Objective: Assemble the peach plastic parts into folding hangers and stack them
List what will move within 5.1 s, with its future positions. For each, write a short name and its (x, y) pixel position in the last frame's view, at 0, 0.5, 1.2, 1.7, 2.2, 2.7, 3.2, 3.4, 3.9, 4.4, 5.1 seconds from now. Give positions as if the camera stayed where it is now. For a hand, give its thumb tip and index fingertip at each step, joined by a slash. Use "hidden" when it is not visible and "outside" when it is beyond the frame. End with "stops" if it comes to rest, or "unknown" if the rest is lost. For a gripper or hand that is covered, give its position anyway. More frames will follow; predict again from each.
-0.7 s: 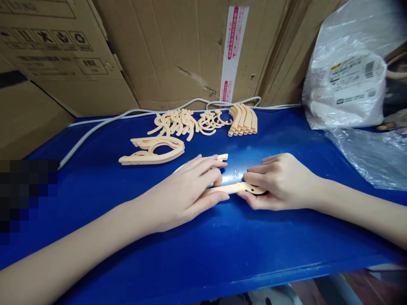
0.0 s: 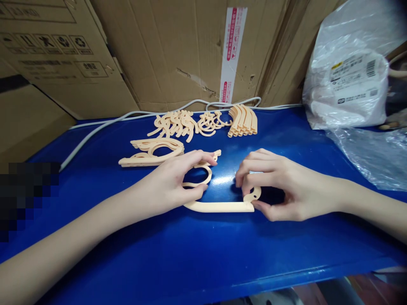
peach folding hanger: (205, 188) (206, 185) (206, 189) (207, 188) (207, 183) (207, 183) (208, 181) (208, 182) (221, 183) (232, 178) (221, 175)
left hand: (206, 183)/(218, 168) (208, 179)/(215, 164) (210, 175)/(216, 160) (209, 183)/(219, 165) (212, 185)/(221, 170) (204, 172)/(222, 170) (195, 164)/(212, 164) (197, 168)/(212, 164) (201, 174)/(215, 166) (212, 188)/(222, 160) (221, 196)/(217, 156)
right hand: (252, 203)/(251, 205) (247, 195)/(237, 196) (241, 222)/(228, 209) (240, 211)/(224, 207) (238, 193)/(227, 189) (237, 191)/(227, 187) (243, 174)/(231, 172) (241, 189)/(231, 185) (237, 195)/(226, 165) (237, 217)/(226, 154) (235, 193)/(225, 151)

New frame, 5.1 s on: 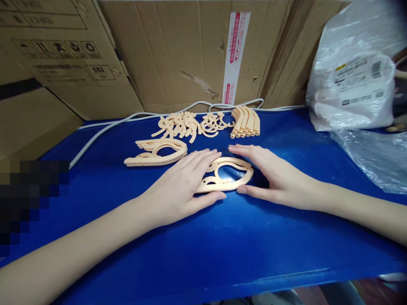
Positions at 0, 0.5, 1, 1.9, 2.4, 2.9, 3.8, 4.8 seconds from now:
peach folding hanger: (224, 175) (224, 174) (228, 171) (224, 170) (224, 171) (224, 170) (154, 142) (159, 147)
left hand: (224, 195)/(220, 157) (223, 192)/(221, 157) (223, 192)/(224, 153) (220, 196)/(220, 150) (220, 194)/(220, 148) (219, 190)/(221, 149) (149, 152)/(151, 130) (157, 155)/(158, 134)
right hand: (238, 192)/(229, 151) (238, 185)/(231, 152) (246, 163)/(255, 173) (243, 169)/(258, 178) (242, 172)/(256, 179) (243, 170)/(256, 179) (239, 190)/(224, 162) (240, 189)/(225, 162)

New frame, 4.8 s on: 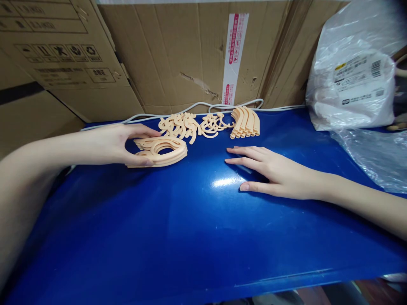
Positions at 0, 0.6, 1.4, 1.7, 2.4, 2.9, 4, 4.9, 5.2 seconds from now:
left hand: (157, 157)/(158, 136) (157, 161)/(157, 132) (139, 149)/(140, 133) (141, 149)/(145, 136) (145, 146)/(145, 137) (129, 136)/(128, 131) (225, 196)/(219, 162) (221, 194)/(216, 160) (222, 193)/(216, 160)

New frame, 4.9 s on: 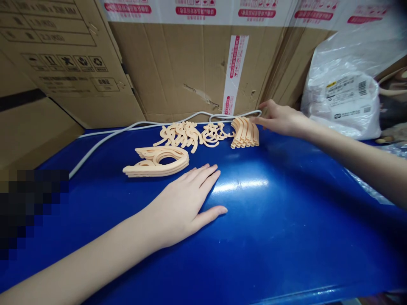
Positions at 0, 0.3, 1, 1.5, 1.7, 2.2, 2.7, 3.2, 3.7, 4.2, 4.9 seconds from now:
pair of long peach hanger arms: (253, 130) (253, 130) (253, 129) (264, 126) (248, 172) (233, 192) (235, 195) (232, 197) (231, 198) (231, 196) (228, 196)
left hand: (227, 209)/(221, 173) (228, 208)/(220, 173) (227, 208)/(221, 173) (227, 209)/(221, 173) (226, 200)/(215, 148) (219, 197)/(216, 192) (216, 200)/(215, 198) (210, 205)/(213, 203) (208, 209)/(212, 207) (220, 202)/(213, 201) (213, 200)/(204, 202)
right hand: (249, 118)/(260, 109) (237, 121)/(253, 114) (245, 123)/(251, 130) (255, 121)/(255, 123) (246, 175)/(237, 165) (237, 198)/(234, 190) (245, 204)/(240, 196) (240, 209)/(239, 197) (241, 212)/(236, 198) (240, 208)/(236, 195) (213, 142)/(213, 143)

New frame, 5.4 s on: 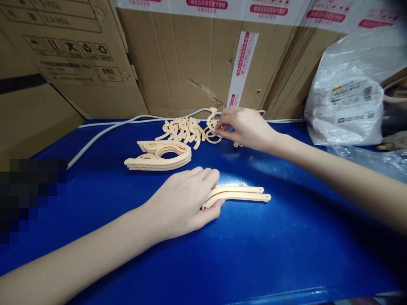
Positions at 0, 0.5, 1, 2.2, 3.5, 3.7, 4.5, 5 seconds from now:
peach plastic hook: (211, 121) (241, 164) (243, 165) (242, 165) (246, 166) stops
pair of short notched peach hanger end pieces: (168, 130) (168, 130) (168, 130) (170, 130) hidden (169, 110) (215, 171) (220, 170)
left hand: (220, 197)/(211, 197) (224, 198)/(213, 194) (214, 153)/(198, 153) (184, 128)/(160, 130) unknown
right hand: (218, 129)/(218, 131) (254, 176)/(251, 177) (255, 177)/(253, 178) (256, 178)/(253, 178) (261, 177)/(258, 179) stops

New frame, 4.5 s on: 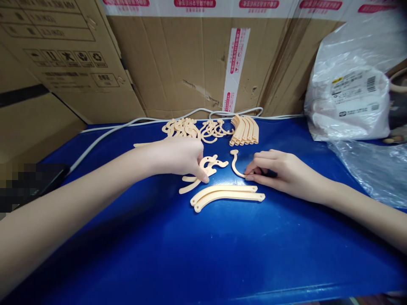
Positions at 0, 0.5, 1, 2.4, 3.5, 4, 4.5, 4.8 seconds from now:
peach plastic hook: (235, 167) (235, 167) (235, 167) (232, 169) (237, 169) (241, 171) (249, 171) (255, 169)
left hand: (208, 181)/(188, 173) (213, 180)/(199, 174) (214, 167)/(196, 167) (187, 183)/(201, 174) (213, 201)/(208, 195) (218, 202)/(211, 198) (214, 208)/(211, 205) (215, 204)/(211, 205)
right hand: (247, 177)/(248, 178) (247, 177)/(247, 178) (248, 178)/(247, 178) (230, 184)/(220, 171) (241, 160)/(231, 159) (245, 161)/(236, 162) (251, 158)/(244, 159) (250, 159)/(244, 161)

